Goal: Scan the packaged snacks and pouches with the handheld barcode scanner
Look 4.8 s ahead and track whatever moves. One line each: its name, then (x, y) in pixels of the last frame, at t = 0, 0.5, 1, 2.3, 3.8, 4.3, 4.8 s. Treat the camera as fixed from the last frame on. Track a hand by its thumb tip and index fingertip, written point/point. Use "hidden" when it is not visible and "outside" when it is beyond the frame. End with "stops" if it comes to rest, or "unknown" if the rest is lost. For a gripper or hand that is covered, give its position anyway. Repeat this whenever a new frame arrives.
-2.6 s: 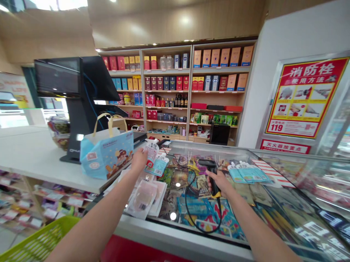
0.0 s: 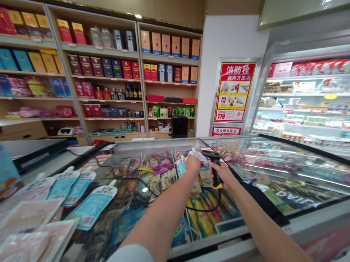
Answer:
black and yellow barcode scanner: (215, 167) (209, 169) (170, 174) (157, 187) (213, 165) (211, 169) (169, 174)
white and red spout pouch: (199, 156) (199, 166) stops
light blue spout pouch: (93, 205) (93, 205) (102, 205) (127, 170) (193, 159) (192, 162) (190, 167)
left hand: (192, 159)/(192, 156) (176, 163)/(175, 157) (107, 201)/(98, 194) (123, 168)/(122, 173) (186, 159)/(185, 154) unknown
right hand: (206, 164)/(211, 166) (200, 164)/(204, 169) (160, 171)/(166, 175) (145, 187)/(153, 189) (204, 162)/(209, 165) (202, 165)/(205, 167) (158, 173)/(165, 175)

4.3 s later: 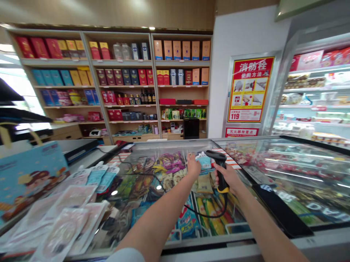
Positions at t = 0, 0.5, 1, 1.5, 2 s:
black and yellow barcode scanner: (220, 169) (179, 171) (164, 180) (167, 179) (168, 180)
white and red spout pouch: (75, 180) (75, 180) (79, 176) (83, 171) (142, 163)
right hand: (211, 164)/(215, 166) (170, 170)/(176, 172) (154, 179)/(160, 183) (157, 177)/(163, 178) (157, 178)/(164, 178)

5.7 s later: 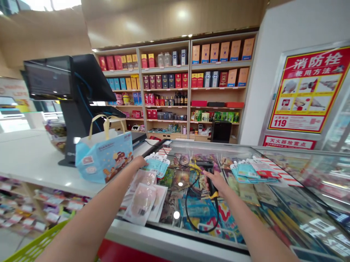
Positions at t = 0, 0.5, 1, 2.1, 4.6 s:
light blue spout pouch: (153, 166) (179, 146) (187, 156) (187, 156) (258, 168)

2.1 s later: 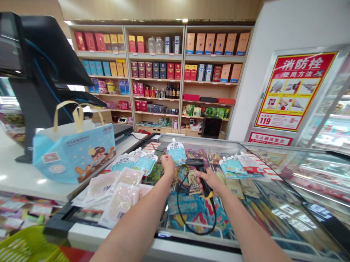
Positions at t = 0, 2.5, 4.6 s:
black and yellow barcode scanner: (201, 175) (201, 173) (252, 171)
light blue spout pouch: (177, 153) (247, 165) hidden
light blue spout pouch: (145, 163) hidden (222, 155)
right hand: (193, 171)/(199, 176) (192, 168)/(197, 173) (241, 164)/(247, 170)

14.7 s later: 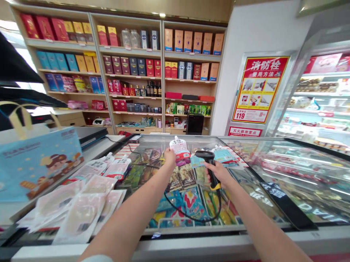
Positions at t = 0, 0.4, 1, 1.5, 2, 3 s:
black and yellow barcode scanner: (210, 167) (233, 167) (225, 168) (167, 169) (166, 172) (161, 177)
white and red spout pouch: (180, 151) (211, 152) (209, 158) stops
left hand: (174, 149)/(174, 148) (202, 152)/(201, 148) (196, 152)/(194, 149) (127, 169)/(121, 165) unknown
right hand: (201, 163)/(206, 167) (223, 163)/(227, 166) (215, 163)/(221, 168) (159, 166)/(165, 170) (158, 170)/(163, 174) (151, 177)/(159, 182)

